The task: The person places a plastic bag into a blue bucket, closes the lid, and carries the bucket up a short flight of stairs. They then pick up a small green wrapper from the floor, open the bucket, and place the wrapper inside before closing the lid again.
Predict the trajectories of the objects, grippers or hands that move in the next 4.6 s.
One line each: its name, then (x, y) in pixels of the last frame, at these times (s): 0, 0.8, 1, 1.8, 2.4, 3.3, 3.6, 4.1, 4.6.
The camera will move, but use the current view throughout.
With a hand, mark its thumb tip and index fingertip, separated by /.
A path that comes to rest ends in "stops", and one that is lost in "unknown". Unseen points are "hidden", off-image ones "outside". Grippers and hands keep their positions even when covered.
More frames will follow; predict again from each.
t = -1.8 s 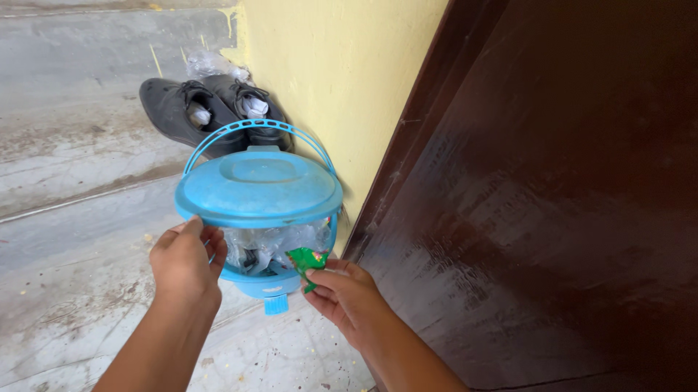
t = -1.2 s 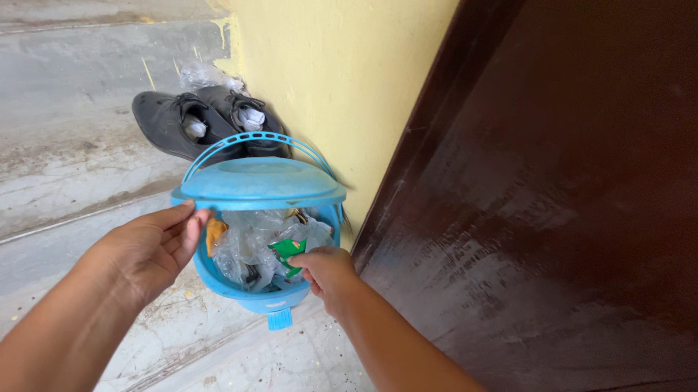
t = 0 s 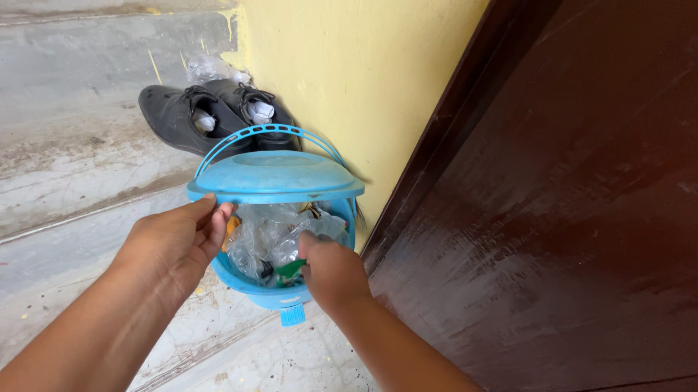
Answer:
small green wrapper: (289, 269) (280, 282) (291, 271) (283, 271) hidden hidden hidden hidden hidden
blue bucket lid: (276, 177) (279, 181) (275, 182) (261, 188) (274, 223) (298, 230) (304, 231) (294, 221) (269, 199)
left hand: (209, 198)/(219, 205) (215, 200)/(223, 208) (211, 201)/(220, 209) (209, 214)/(210, 225) (236, 281)/(229, 288) (258, 301)/(228, 260) (258, 305)/(254, 263) (256, 302)/(235, 276) (222, 221)/(180, 173)
right hand: (305, 270)/(304, 261) (307, 289)/(285, 274) (310, 301)/(288, 287) (319, 318)/(289, 292) (326, 259)/(347, 238) (327, 292)/(313, 259) (331, 300)/(313, 261) (324, 280)/(340, 250) (314, 292)/(335, 249)

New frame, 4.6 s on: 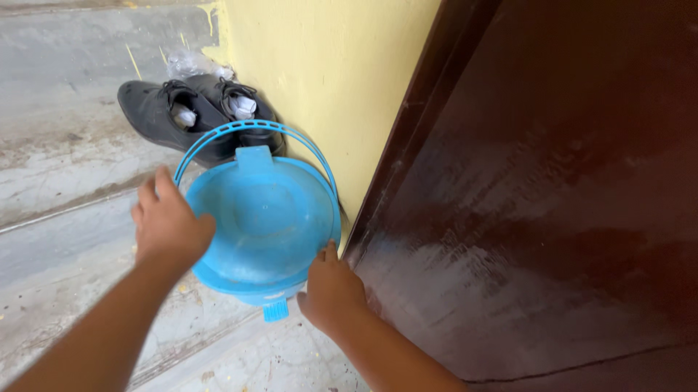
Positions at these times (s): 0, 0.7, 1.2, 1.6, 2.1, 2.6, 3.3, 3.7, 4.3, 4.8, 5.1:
blue bucket handle: (251, 124) (251, 124) (217, 123) (232, 169) (267, 296) (256, 289) stops
left hand: (205, 220)/(158, 169) (202, 202)/(162, 160) (185, 198)/(131, 154) (166, 195)/(159, 178) (242, 307)/(243, 268) (251, 308)/(255, 267) (223, 301)/(249, 265) (201, 306)/(229, 269) (146, 257)/(186, 227) outside unknown
right hand: (303, 296)/(327, 250) (278, 304)/(304, 283) (270, 284)/(290, 269) (282, 286)/(302, 271) (359, 235)/(351, 246) (311, 278)/(314, 239) (329, 296)/(321, 252) (318, 299)/(303, 255) (309, 278)/(284, 227) (326, 93)/outside outside

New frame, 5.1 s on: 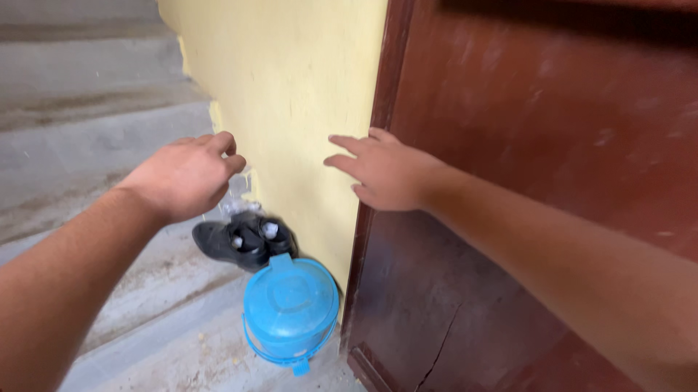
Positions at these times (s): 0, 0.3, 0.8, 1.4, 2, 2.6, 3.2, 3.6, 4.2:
left hand: (217, 180)/(234, 170) (181, 117)/(209, 104) outside outside unknown
right hand: (360, 190)/(329, 162) (381, 123)/(346, 94) (416, 30)/outside unknown

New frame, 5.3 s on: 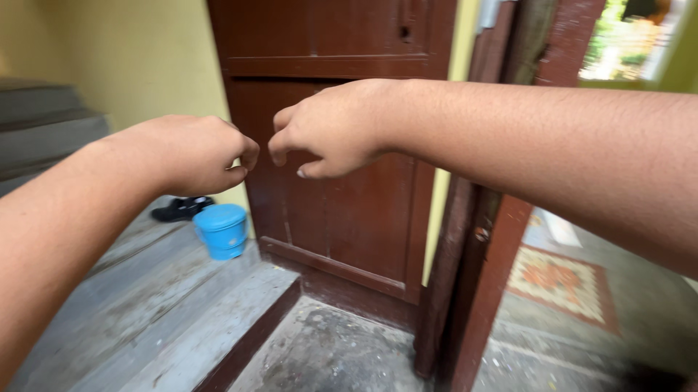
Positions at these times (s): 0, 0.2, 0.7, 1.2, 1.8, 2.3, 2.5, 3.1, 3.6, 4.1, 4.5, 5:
left hand: (236, 176)/(243, 173) (295, 177)/(306, 174) (561, 213)/(573, 211) unknown
right hand: (310, 177)/(285, 163) (357, 192)/(332, 173) (684, 273)/(621, 226) unknown

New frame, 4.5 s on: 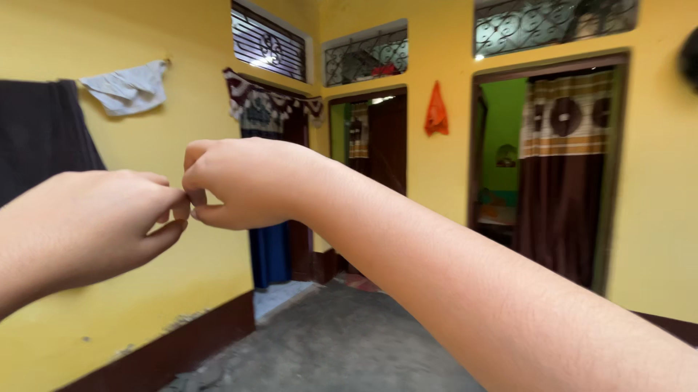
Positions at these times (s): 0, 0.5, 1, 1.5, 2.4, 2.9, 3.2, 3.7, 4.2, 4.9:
left hand: (175, 228)/(163, 231) (60, 204)/(60, 205) outside outside unknown
right hand: (204, 216)/(210, 209) (101, 206)/(94, 197) outside outside unknown

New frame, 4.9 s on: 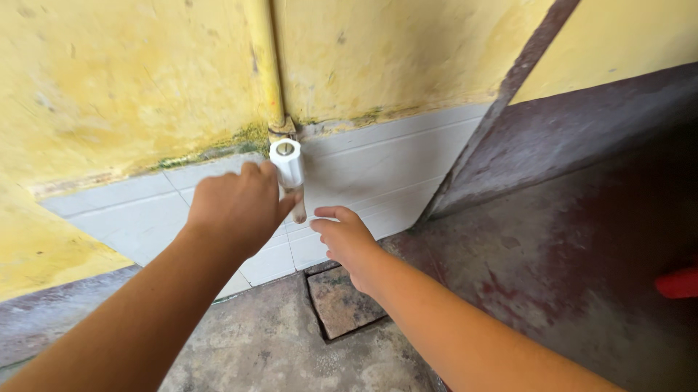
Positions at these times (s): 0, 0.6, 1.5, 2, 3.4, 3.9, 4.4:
left hand: (299, 197)/(259, 180) (284, 174)/(289, 179) (308, 219)/(317, 217) (310, 229)/(310, 238) (272, 103)/(282, 107) (284, 188)/(274, 156) (286, 184)/(270, 171)
right hand: (314, 226)/(315, 217) (312, 229)/(295, 235) (323, 203)/(304, 217) (299, 228)/(301, 233) (307, 224)/(305, 231) (370, 230)/(370, 226) (373, 225)/(379, 198)

